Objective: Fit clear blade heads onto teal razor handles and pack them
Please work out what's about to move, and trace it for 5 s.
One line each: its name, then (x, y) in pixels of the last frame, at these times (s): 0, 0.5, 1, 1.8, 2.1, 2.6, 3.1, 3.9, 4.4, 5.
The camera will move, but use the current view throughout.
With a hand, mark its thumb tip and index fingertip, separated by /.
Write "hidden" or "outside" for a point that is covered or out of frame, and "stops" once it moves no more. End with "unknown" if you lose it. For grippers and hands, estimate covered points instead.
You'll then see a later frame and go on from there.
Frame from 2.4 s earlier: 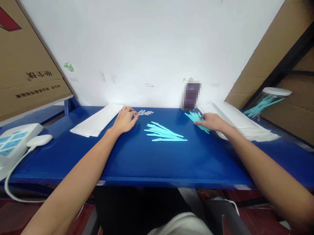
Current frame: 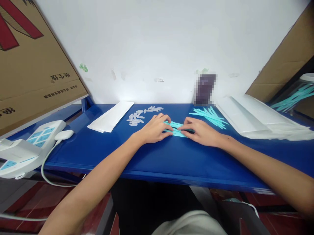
teal razor handle: (179, 138) (179, 140) (176, 140) (176, 140) (176, 140) (176, 140) (172, 143) stops
left hand: (172, 134)/(173, 133) (167, 133)/(169, 126) (159, 121)/(163, 116) (157, 121)/(161, 120) (156, 121)/(160, 119) (144, 115)/(146, 111) (145, 117)/(146, 114) (146, 117)/(146, 113) (155, 110)/(158, 109) (152, 115)/(156, 118)
right hand: (181, 132)/(176, 131) (181, 133)/(176, 131) (181, 131)/(177, 127) (180, 131)/(175, 128) (180, 130)/(175, 126) (179, 131)/(172, 125) (177, 138)/(168, 135) (177, 140)/(168, 135) (180, 123)/(183, 125) (177, 121)/(178, 122)

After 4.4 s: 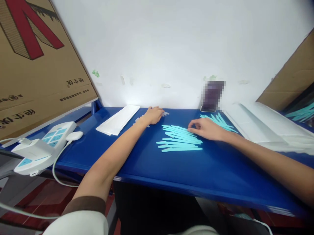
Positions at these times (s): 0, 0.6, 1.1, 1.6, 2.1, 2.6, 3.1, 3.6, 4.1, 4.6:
teal razor handle: hidden hidden (176, 125) (176, 123) (180, 119) (176, 119) stops
left hand: (161, 114)/(164, 113) (158, 119)/(162, 122) (160, 122)/(163, 123) (161, 121)/(165, 121) (163, 120)/(163, 122) (163, 120)/(165, 119) (163, 120)/(165, 121) (166, 120)/(167, 120) (161, 120)/(161, 120) (158, 112)/(160, 107)
right hand: (187, 129)/(190, 131) (184, 126)/(185, 127) (181, 122)/(183, 125) (180, 122)/(185, 126) (183, 120)/(183, 121) (180, 120)/(179, 121) (180, 120)/(179, 122) (178, 119)/(176, 121) (178, 119)/(175, 120) (178, 126)/(183, 128)

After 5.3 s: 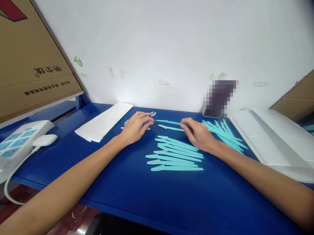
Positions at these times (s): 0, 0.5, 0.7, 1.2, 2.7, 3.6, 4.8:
teal razor handle: (174, 140) (174, 140) (174, 140) (174, 140) (173, 127) (173, 129) hidden
teal razor handle: hidden hidden hidden hidden (176, 144) (176, 144) (176, 131)
clear blade head: (153, 120) (154, 124) (154, 124) (162, 127) hidden hidden hidden
clear blade head: hidden hidden hidden hidden (156, 120) (161, 125) hidden
left hand: (152, 122)/(154, 123) (158, 128)/(154, 125) (158, 128)/(154, 126) (163, 131)/(160, 128) (156, 116)/(153, 118) (157, 125)/(156, 127) (151, 125)/(150, 126)
right hand: (183, 127)/(180, 126) (182, 128)/(182, 130) (182, 128)/(182, 130) (179, 129)/(178, 131) (180, 131)/(185, 134) (179, 135)/(185, 138) (184, 131)/(188, 135)

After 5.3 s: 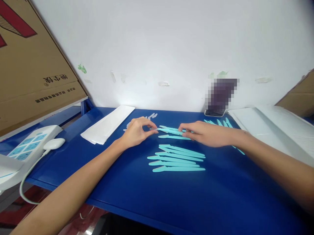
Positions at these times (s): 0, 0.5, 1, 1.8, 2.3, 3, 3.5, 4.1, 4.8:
teal razor handle: (181, 149) (181, 149) (181, 149) (181, 150) (179, 139) (173, 133) (172, 133) hidden hidden
teal razor handle: hidden hidden hidden hidden (182, 153) (182, 153) (182, 153) (183, 148) (176, 127)
clear blade head: hidden hidden hidden (153, 134) (153, 134) (161, 133) hidden hidden hidden
clear blade head: hidden hidden hidden hidden hidden hidden hidden (152, 131) (158, 123)
left hand: (159, 131)/(157, 130) (163, 134)/(160, 134) (143, 123)/(144, 121) (151, 132)/(159, 132) (151, 133)/(153, 135) (158, 134)/(160, 134) (154, 127)/(155, 120) (152, 129)/(153, 131) (158, 117)/(155, 122)
right hand: (182, 134)/(185, 138) (181, 137)/(184, 141) (185, 132)/(187, 134) (184, 151)/(189, 153) (185, 143)/(190, 145) (183, 135)/(186, 138) (177, 138)/(180, 138) (188, 151)/(195, 152) (183, 129)/(184, 131)

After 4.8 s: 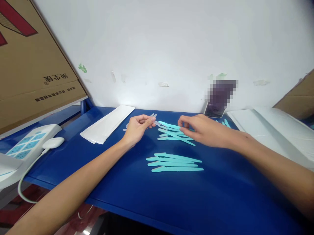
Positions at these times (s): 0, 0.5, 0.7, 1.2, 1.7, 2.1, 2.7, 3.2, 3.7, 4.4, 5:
pair of teal razor handles: (177, 158) (177, 158) (177, 158) (177, 158) (175, 157) (180, 154) (182, 133) (177, 122) (178, 118) stops
clear blade head: hidden hidden hidden hidden hidden (155, 132) (153, 133) (155, 123) (153, 113) stops
left hand: (157, 118)/(154, 123) (157, 118)/(154, 123) (161, 121)/(157, 126) (153, 120)/(156, 115) (154, 131)/(155, 134) (152, 134)/(156, 135) (147, 134)/(155, 133) (158, 124)/(155, 125) (154, 112)/(152, 115) stops
right hand: (182, 130)/(183, 131) (182, 130)/(183, 131) (179, 131)/(180, 133) (177, 136)/(178, 136) (183, 157)/(187, 160) (191, 159)/(196, 157) (192, 140)/(194, 141) (185, 130)/(183, 129) (185, 119)/(177, 119) (185, 121)/(177, 124) (186, 120)/(179, 123)

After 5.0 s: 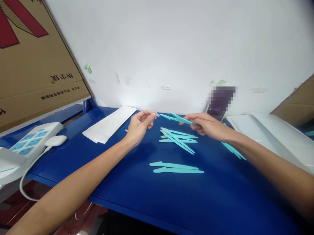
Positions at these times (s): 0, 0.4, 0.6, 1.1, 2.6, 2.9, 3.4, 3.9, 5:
pair of teal razor handles: (181, 119) (178, 124) (178, 125) (176, 125) hidden hidden hidden hidden hidden
teal razor handle: (174, 165) (174, 165) (174, 165) (174, 165) (174, 165) (174, 165) (173, 165) (177, 141) (174, 134)
teal razor handle: (179, 170) (179, 170) (179, 170) (179, 170) (179, 170) (179, 170) (175, 169) (180, 158) (180, 158)
clear blade head: (157, 115) (161, 121) (163, 122) (160, 124) hidden hidden hidden hidden hidden
clear blade head: hidden hidden hidden hidden hidden hidden (148, 134) (154, 134) (164, 131)
left hand: (159, 114)/(156, 116) (165, 122)/(162, 124) (164, 123)/(163, 121) (161, 119)/(157, 117) (142, 119)/(141, 121) (137, 122)/(135, 124) (146, 137)/(146, 138) (153, 137)/(157, 136) (161, 132)/(164, 131)
right hand: (188, 123)/(181, 125) (183, 126)/(177, 130) (186, 128)/(180, 131) (182, 125)/(181, 130) (181, 134)/(181, 136) (177, 143)/(183, 146) (179, 171)/(186, 171) (182, 148)/(190, 151) (181, 138)/(185, 143)

